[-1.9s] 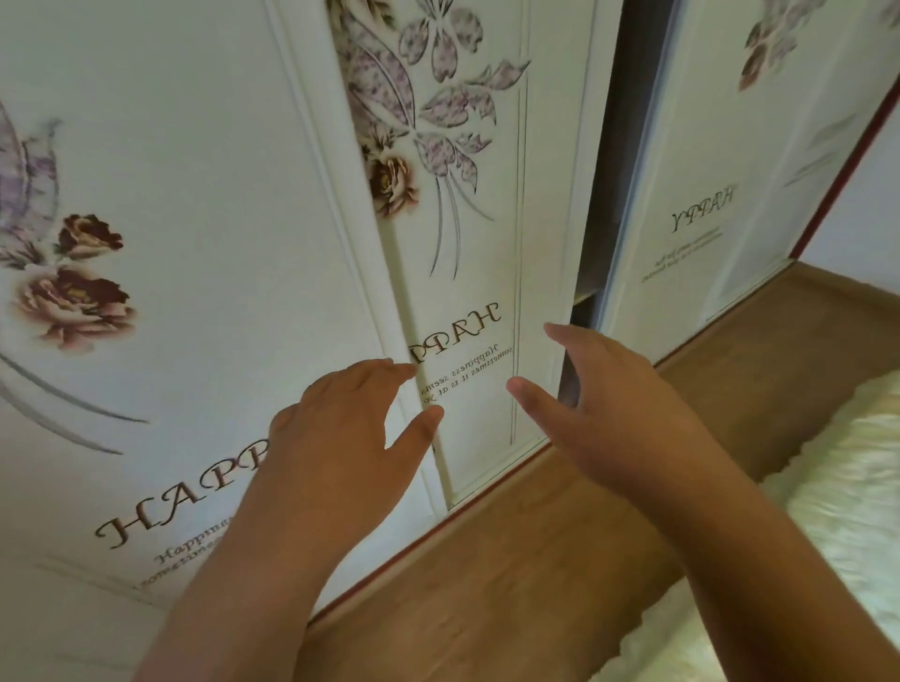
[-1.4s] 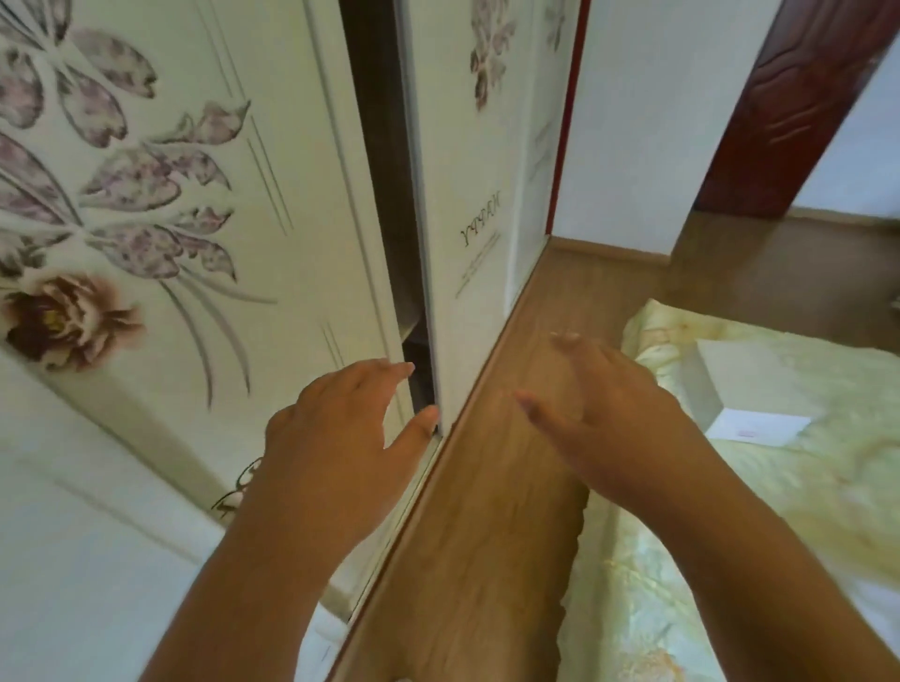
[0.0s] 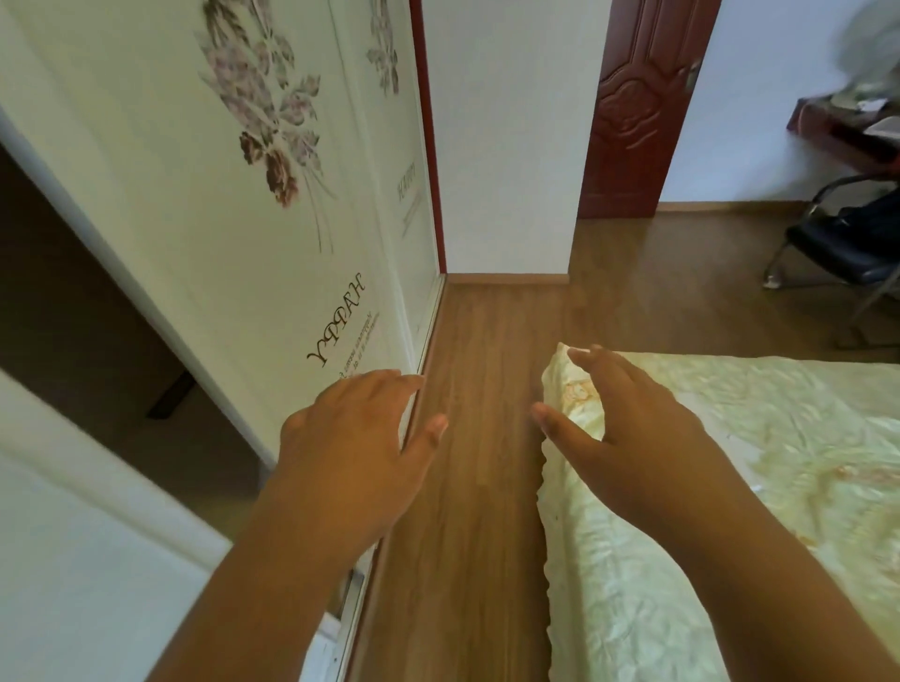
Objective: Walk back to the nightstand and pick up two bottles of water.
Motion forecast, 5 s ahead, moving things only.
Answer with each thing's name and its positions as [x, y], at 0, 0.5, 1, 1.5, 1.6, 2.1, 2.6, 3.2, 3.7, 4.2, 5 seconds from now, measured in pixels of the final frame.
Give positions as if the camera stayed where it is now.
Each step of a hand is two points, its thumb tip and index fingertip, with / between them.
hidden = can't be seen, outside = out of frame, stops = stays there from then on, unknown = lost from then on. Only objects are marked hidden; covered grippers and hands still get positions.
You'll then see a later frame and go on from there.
left hand: [445, 409]/[421, 363] [500, 297]/[489, 274] [464, 204]/[459, 193] [465, 168]/[458, 160] [467, 150]/[458, 144] [495, 124]/[485, 123] [513, 104]/[512, 104] [509, 112]/[509, 110] [553, 80]/[551, 81] [613, 75]/[618, 74] [652, 63]/[663, 62]
right hand: [533, 399]/[567, 342] [567, 302]/[602, 275] [503, 206]/[537, 189] [503, 168]/[523, 156] [506, 151]/[524, 140] [536, 116]/[550, 102] [540, 103]/[561, 91] [527, 104]/[546, 97] [570, 82]/[588, 76] [631, 77]/[656, 70] [666, 69]/[692, 65]

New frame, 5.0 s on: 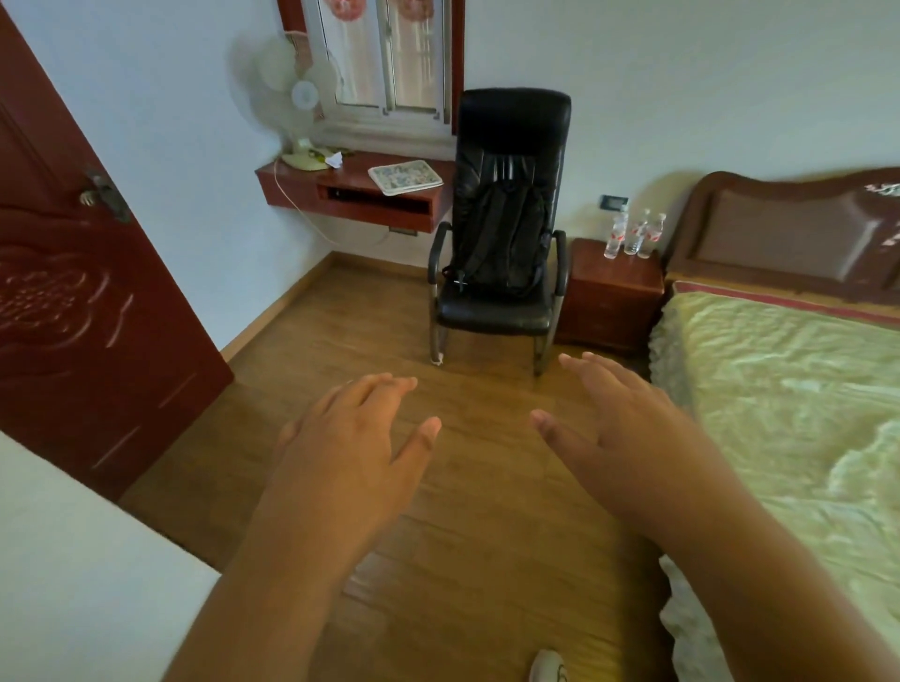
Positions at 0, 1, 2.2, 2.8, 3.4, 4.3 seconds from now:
left hand: [438, 412]/[420, 363] [687, 229]/[668, 206] [684, 145]/[671, 137] [713, 128]/[697, 126] [699, 115]/[689, 113] [672, 124]/[660, 120]
right hand: [528, 408]/[560, 339] [732, 238]/[752, 215] [708, 150]/[726, 142] [737, 129]/[747, 123] [723, 114]/[737, 110] [688, 126]/[693, 127]

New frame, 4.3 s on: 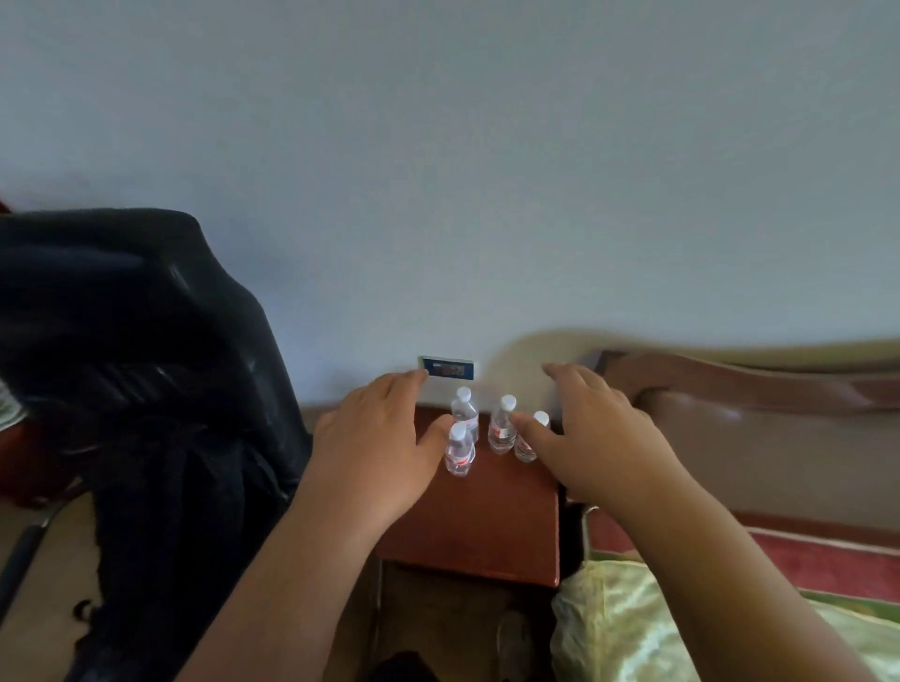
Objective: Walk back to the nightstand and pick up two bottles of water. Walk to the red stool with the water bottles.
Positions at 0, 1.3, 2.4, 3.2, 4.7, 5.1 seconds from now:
clear water bottle with white cap: [458, 449] [464, 444] [468, 474] [469, 476] [363, 319] [95, 443]
clear water bottle with white cap and red label: [530, 439] [528, 434] [509, 472] [510, 480] [483, 295] [240, 410]
left hand: [451, 408]/[424, 359] [470, 441]/[467, 416] [460, 466]/[474, 447] [468, 482]/[476, 463] [403, 318]/[337, 247] [19, 495]/outside
right hand: [512, 407]/[545, 359] [522, 427]/[528, 426] [502, 466]/[500, 454] [501, 489]/[504, 455] [465, 299]/[476, 220] [134, 463]/[127, 366]

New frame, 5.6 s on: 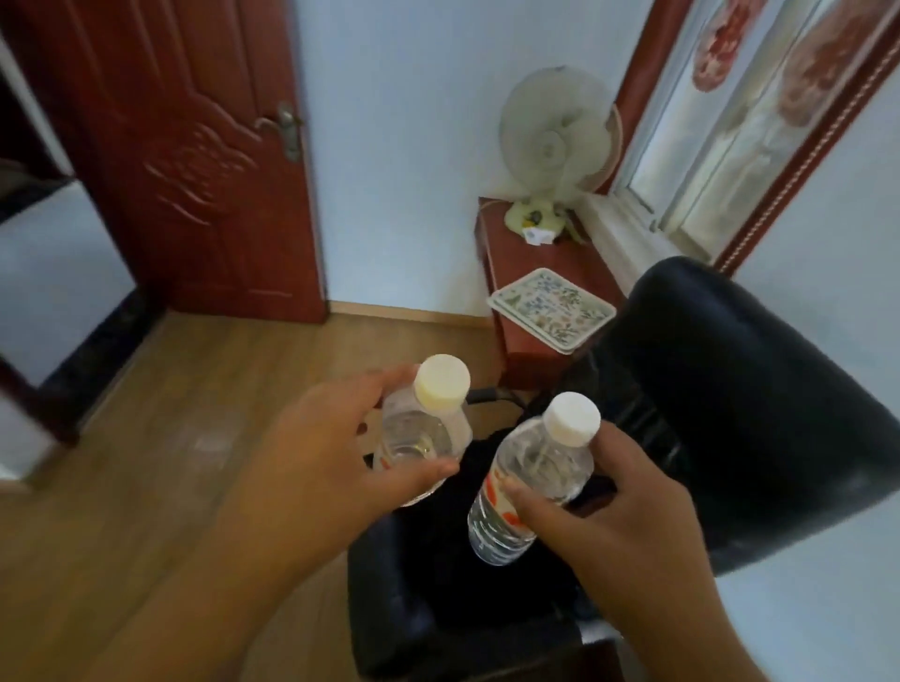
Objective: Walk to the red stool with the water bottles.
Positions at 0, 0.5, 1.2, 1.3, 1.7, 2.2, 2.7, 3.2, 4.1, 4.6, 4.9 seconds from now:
clear water bottle with white cap: [423, 429] [13, 634] hidden hidden hidden hidden hidden hidden hidden hidden hidden
clear water bottle with white cap and red label: [532, 478] [243, 531] outside outside hidden hidden hidden hidden hidden hidden hidden
left hand: [465, 483]/[440, 381] [121, 652]/outside unknown
right hand: [503, 506]/[543, 423] [228, 588]/[244, 495] outside outside unknown

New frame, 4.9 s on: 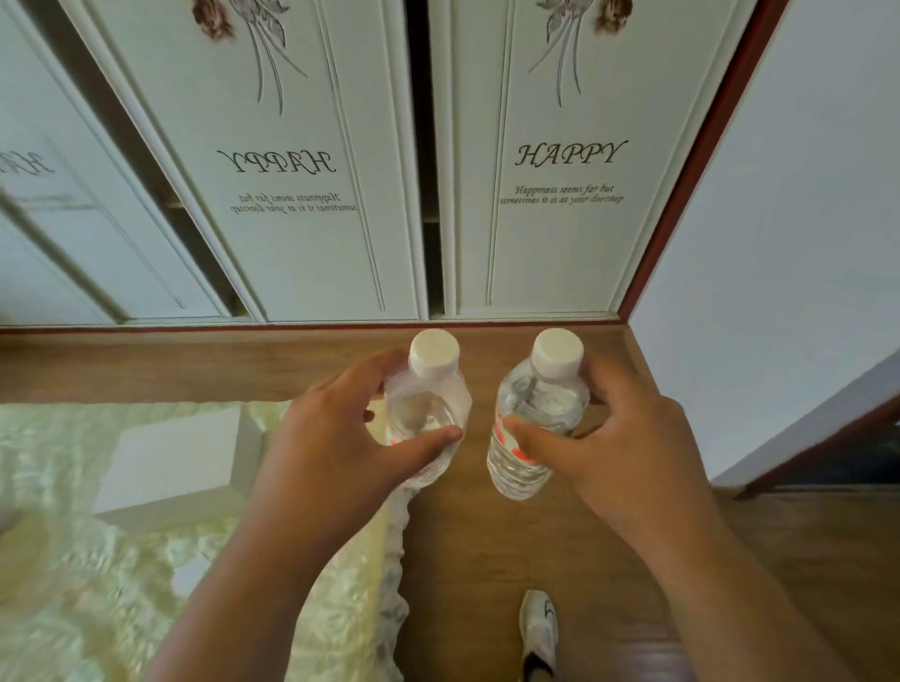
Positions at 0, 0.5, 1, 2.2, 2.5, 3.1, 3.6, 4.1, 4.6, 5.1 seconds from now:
clear water bottle with white cap: [427, 408] [498, 273] [548, 232] [347, 157] [336, 138] [398, 90] [376, 90] [260, 91] [173, 108] [123, 88]
clear water bottle with white cap and red label: [537, 413] [570, 269] [609, 234] [393, 143] [373, 133] [425, 85] [411, 93] [289, 82] [200, 101] [140, 83]
left hand: [467, 443]/[426, 352] [536, 292]/[481, 232] [577, 245]/[532, 203] [370, 161]/[332, 136] [359, 141]/[320, 120] [416, 90]/[381, 81] [392, 93]/[364, 79] [279, 93]/[244, 76] [195, 107]/[152, 98] [144, 89]/[97, 78]
right hand: [511, 430]/[545, 360] [557, 273]/[564, 223] [595, 239]/[604, 199] [385, 145]/[391, 125] [367, 131]/[363, 118] [419, 82]/[411, 72] [405, 95]/[403, 82] [284, 87]/[281, 74] [198, 102]/[183, 94] [139, 82]/[114, 78]

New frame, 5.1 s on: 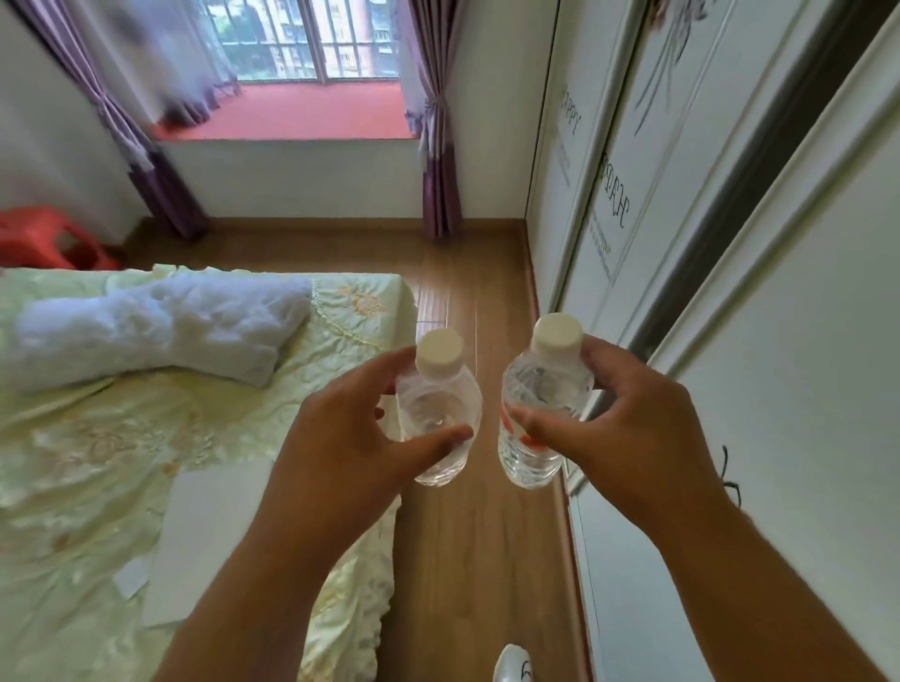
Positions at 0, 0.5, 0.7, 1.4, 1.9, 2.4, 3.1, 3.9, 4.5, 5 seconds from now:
clear water bottle with white cap: [439, 408] [505, 328] [507, 281] [400, 168] [376, 137] [438, 86] [484, 62] [430, 29] outside [388, 7]
clear water bottle with white cap and red label: [543, 401] [585, 326] [581, 296] [473, 196] [437, 151] [488, 90] [527, 79] [463, 43] [431, 3] [408, 16]
left hand: [477, 447]/[442, 347] [540, 359]/[507, 285] [534, 312]/[517, 245] [419, 187]/[403, 139] [396, 155]/[377, 112] [456, 98]/[434, 62] [496, 76]/[484, 41] [439, 37]/[429, 16] outside [401, 11]/outside
right hand: [514, 417]/[547, 336] [568, 335]/[583, 280] [560, 299]/[582, 255] [453, 195]/[482, 170] [423, 147]/[445, 131] [477, 84]/[488, 68] [514, 79]/[531, 62] [454, 42]/[466, 32] [424, 5]/outside [404, 16]/[399, 7]

